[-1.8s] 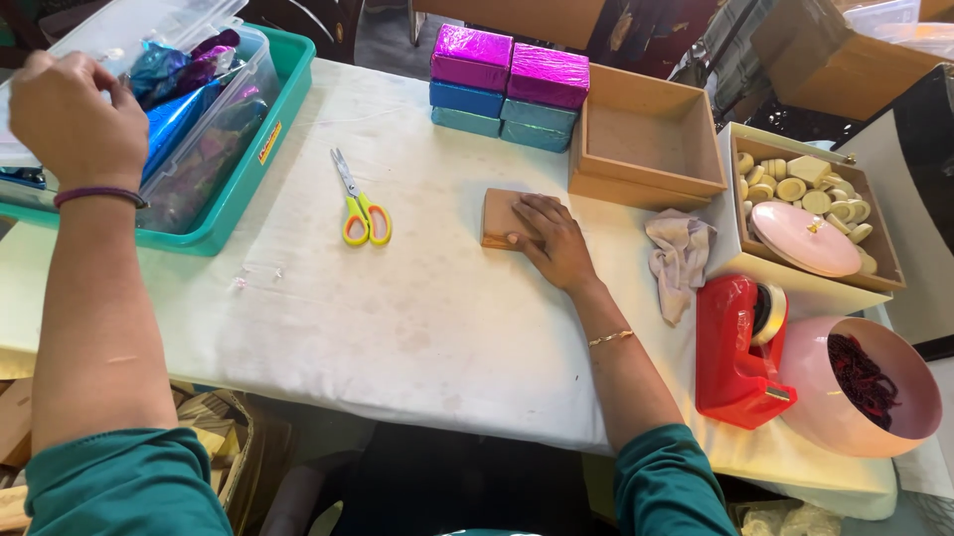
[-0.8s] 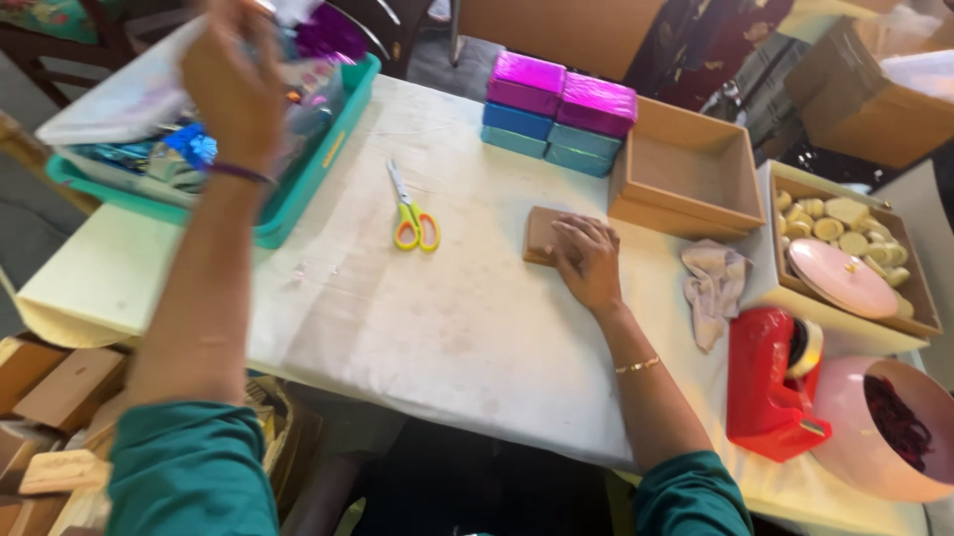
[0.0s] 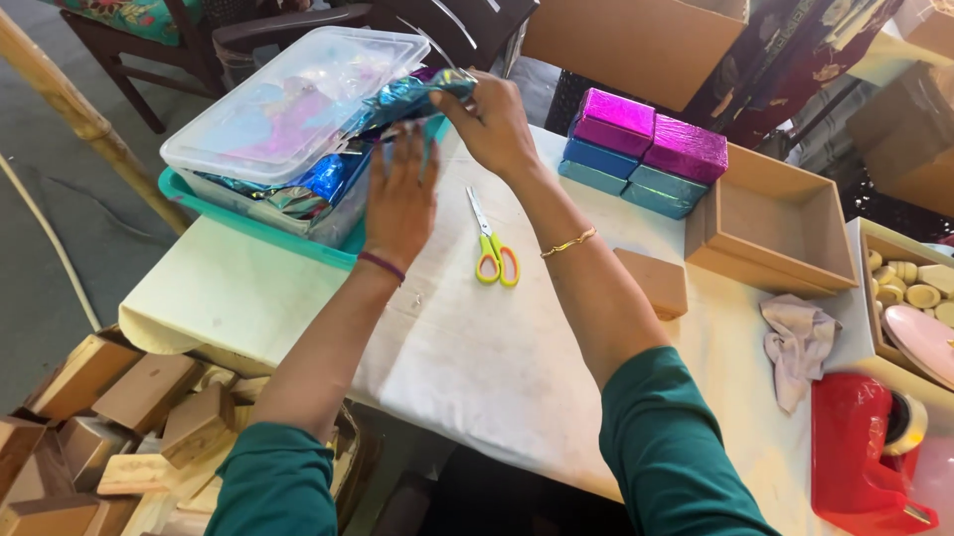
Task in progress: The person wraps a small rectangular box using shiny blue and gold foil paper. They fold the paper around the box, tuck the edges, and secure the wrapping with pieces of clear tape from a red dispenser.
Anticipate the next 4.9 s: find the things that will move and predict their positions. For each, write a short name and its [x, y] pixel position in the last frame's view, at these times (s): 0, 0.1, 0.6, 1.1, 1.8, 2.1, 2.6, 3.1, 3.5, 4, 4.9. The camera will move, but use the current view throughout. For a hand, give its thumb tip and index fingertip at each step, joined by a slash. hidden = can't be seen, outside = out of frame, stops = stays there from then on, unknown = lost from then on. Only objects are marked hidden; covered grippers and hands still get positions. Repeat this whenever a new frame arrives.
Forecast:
blue and holographic silver foil sheet: [325, 179] [325, 179] [306, 187] [338, 180] [376, 313] [414, 351] [465, 347] [585, 358] [658, 343] [638, 263] [632, 263]
blue and silver foil sheet with uneven edge: hidden hidden hidden hidden [394, 323] [423, 355] [458, 349] [533, 338] [609, 318] [600, 258] [603, 267]
crumpled light blue foil: [405, 95] [398, 86] [390, 131] [390, 131] [373, 132] [369, 161] [444, 158] stops
left hand: [435, 188]/[433, 140] [429, 177]/[413, 118] [378, 203]/[379, 194] [330, 202]/[326, 198] [457, 409]/[456, 406] [497, 454]/[512, 441] [431, 325]/[371, 271] [531, 262]/[537, 253] [694, 360]/[701, 289] [554, 232]/[552, 219] [539, 221]/[538, 220]
right hand: [435, 92]/[443, 91] [428, 87]/[439, 86] [401, 200]/[392, 170] [405, 196]/[373, 160] [381, 165]/[380, 150] [344, 224]/[345, 199] [506, 295]/[503, 284] [649, 291]/[611, 269] [662, 308]/[663, 288] [770, 284]/[701, 258] [671, 287]/[688, 263]

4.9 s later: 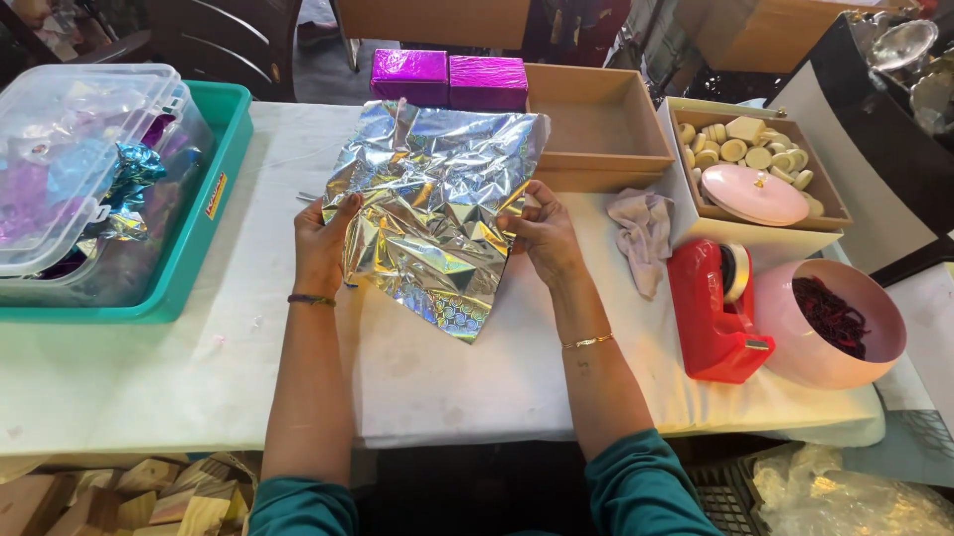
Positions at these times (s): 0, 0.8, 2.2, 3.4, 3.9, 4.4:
blue and holographic silver foil sheet: [435, 208] [432, 217] [500, 211] [477, 206] stops
blue and silver foil sheet with uneven edge: [435, 220] [431, 223] [270, 201] [426, 257] [377, 242] [323, 298]
left hand: [355, 197]/[358, 196] [345, 199]/[352, 204] [210, 216]/[215, 194] [324, 217]/[329, 197] [278, 244]/[272, 241] [173, 281]/[151, 291]
right hand: [501, 217]/[511, 189] [516, 197]/[522, 189] [579, 182]/[599, 176] [498, 198]/[497, 180] [464, 228]/[464, 196] [378, 226]/[369, 205]

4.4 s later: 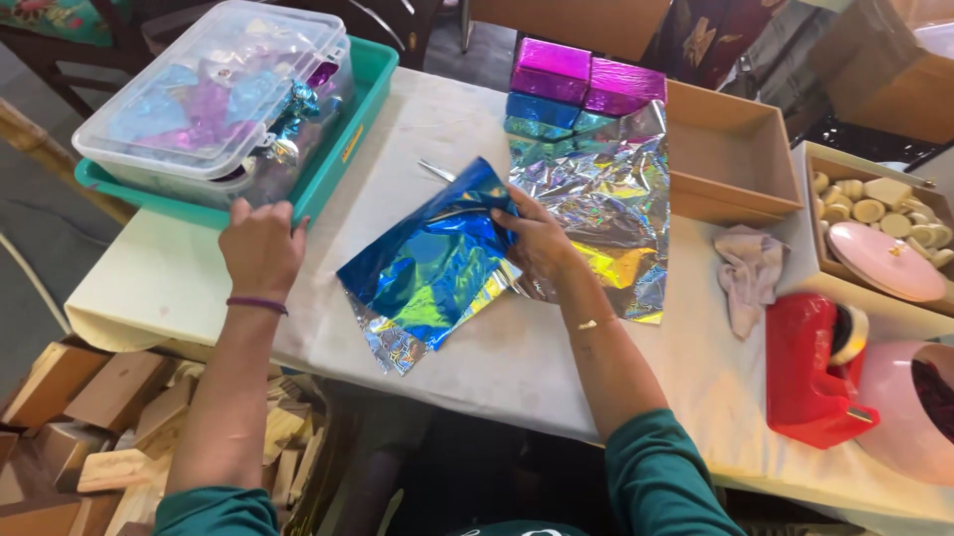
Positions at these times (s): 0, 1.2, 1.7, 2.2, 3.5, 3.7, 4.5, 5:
small brown rectangular box: hidden hidden hidden hidden hidden hidden [548, 201] [569, 249]
blue and holographic silver foil sheet: [593, 208] [593, 208] [554, 221] [575, 212] [608, 190] [626, 184] [549, 257] [546, 229]
blue and silver foil sheet with uneven edge: [429, 268] [336, 198] stops
teal plastic tray: [310, 182] [288, 181] [308, 184] stops
clear plastic container of foil: [227, 137] [219, 116] [259, 133] stops
clear plastic lid: [212, 86] [209, 76] [267, 81] stops
left hand: [306, 220]/[287, 224] [289, 219]/[266, 215] [475, 374]/[507, 285] outside [524, 250]/[540, 169] [562, 242]/[566, 164] [528, 246]/[512, 146] [544, 281]/[556, 194]
right hand: [493, 213]/[488, 190] [356, 215]/[348, 203] [511, 235]/[536, 182] [569, 248]/[579, 214] [586, 242]/[603, 205] [592, 243]/[612, 202] [572, 255]/[571, 219] [585, 290]/[589, 215]

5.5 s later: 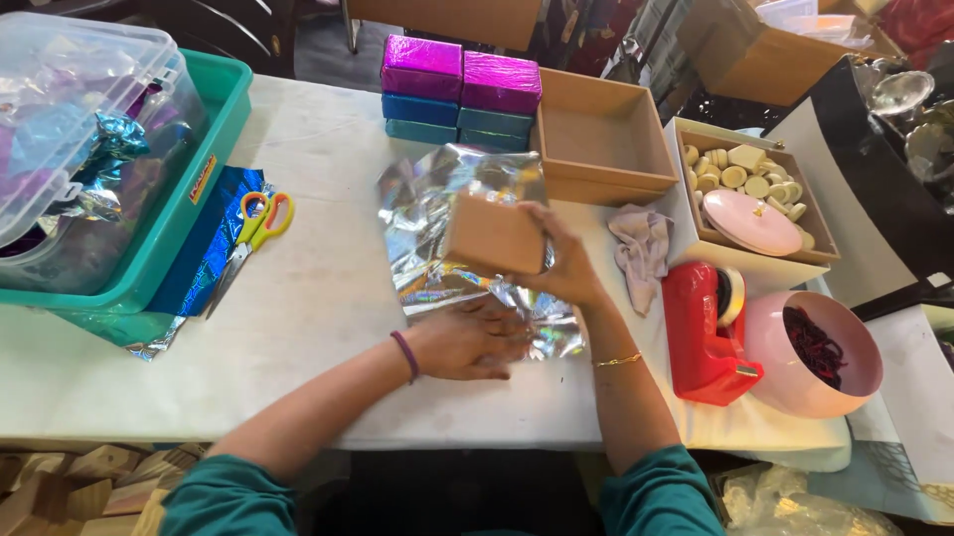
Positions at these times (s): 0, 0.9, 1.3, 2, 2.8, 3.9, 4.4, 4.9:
small brown rectangular box: [495, 235] [448, 199] [446, 183] [480, 185] [432, 157] [467, 249] [466, 259] [466, 259]
blue and holographic silver foil sheet: [474, 261] [457, 269] [455, 267] [458, 271] [456, 272] [467, 296] [467, 296] [472, 275]
left hand: [505, 374]/[526, 339] [512, 391]/[528, 335] [508, 401]/[531, 337] [508, 380]/[524, 340] [503, 413]/[540, 359] [442, 227]/[428, 220] [449, 253]/[422, 223] [447, 355]/[440, 349]
right hand: [510, 272]/[530, 201] [463, 232]/[471, 173] [457, 219]/[474, 159] [478, 220]/[507, 179] [436, 198]/[450, 149] [496, 281]/[512, 222] [499, 288]/[514, 220] [563, 252]/[546, 236]

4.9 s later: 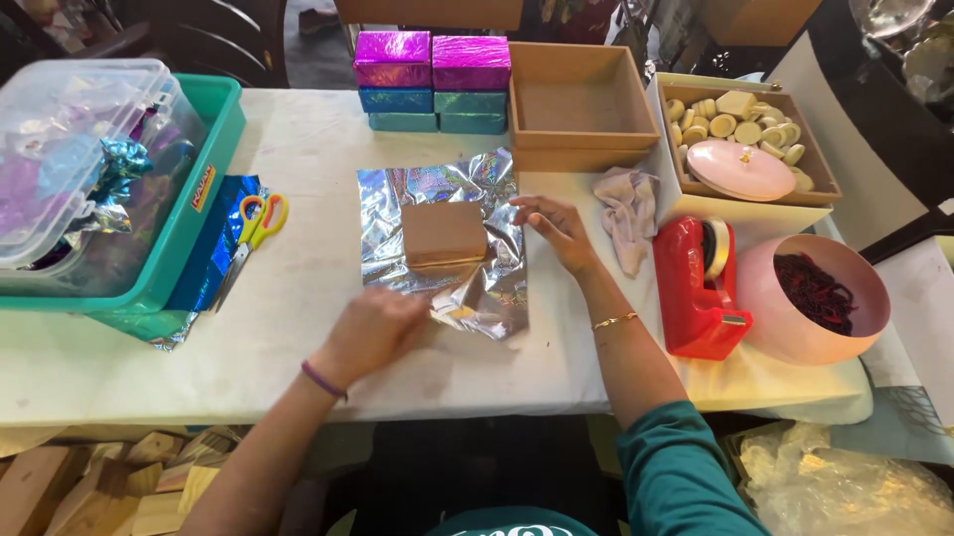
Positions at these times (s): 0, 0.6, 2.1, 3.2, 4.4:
blue and holographic silver foil sheet: [443, 250] [435, 219] [427, 222] [444, 214] [432, 216]
left hand: [423, 328]/[417, 323] [418, 198]/[419, 189] [421, 208]/[427, 192] [434, 271]/[424, 203] [381, 208]/[368, 189]
right hand: [528, 217]/[515, 205] [503, 270]/[502, 243] [452, 228]/[449, 203] [512, 179]/[508, 177] [453, 272]/[447, 199]

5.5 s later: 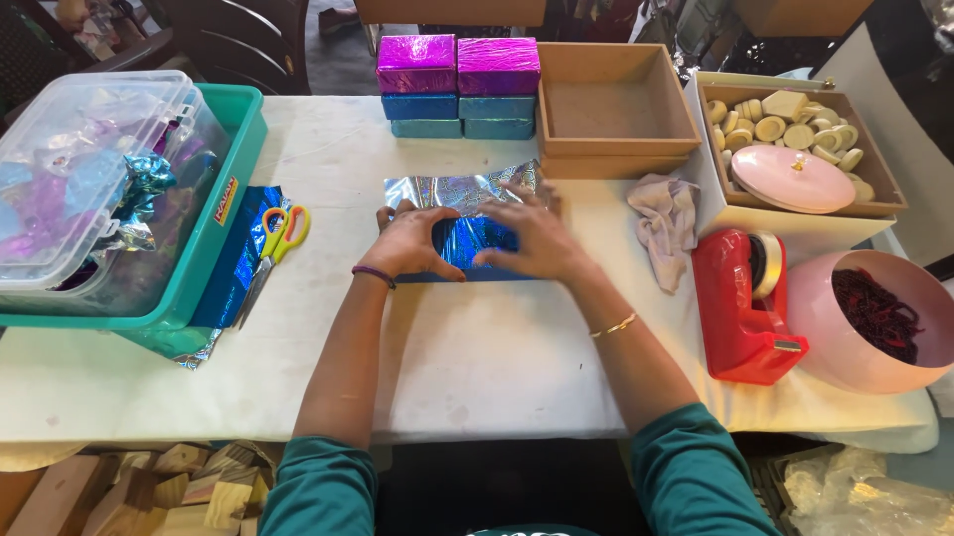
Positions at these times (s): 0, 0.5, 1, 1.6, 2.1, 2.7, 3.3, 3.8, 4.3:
blue and holographic silver foil sheet: [465, 228] [456, 233] [470, 226] [461, 234] [458, 240] [465, 253] [469, 254] [458, 248] [460, 245]
left hand: [461, 287]/[457, 219] [463, 182]/[438, 147] [463, 258]/[463, 216] [447, 283]/[439, 222] [447, 299]/[437, 228] [451, 282]/[441, 280] [441, 268]/[444, 261] stops
right hand: [478, 264]/[481, 209] [476, 285]/[472, 227] [480, 284]/[475, 224] [491, 291]/[477, 202] [479, 288]/[477, 209] [495, 295]/[484, 291] [559, 259]/[555, 248] [779, 316]/[781, 321] [784, 334]/[783, 330]

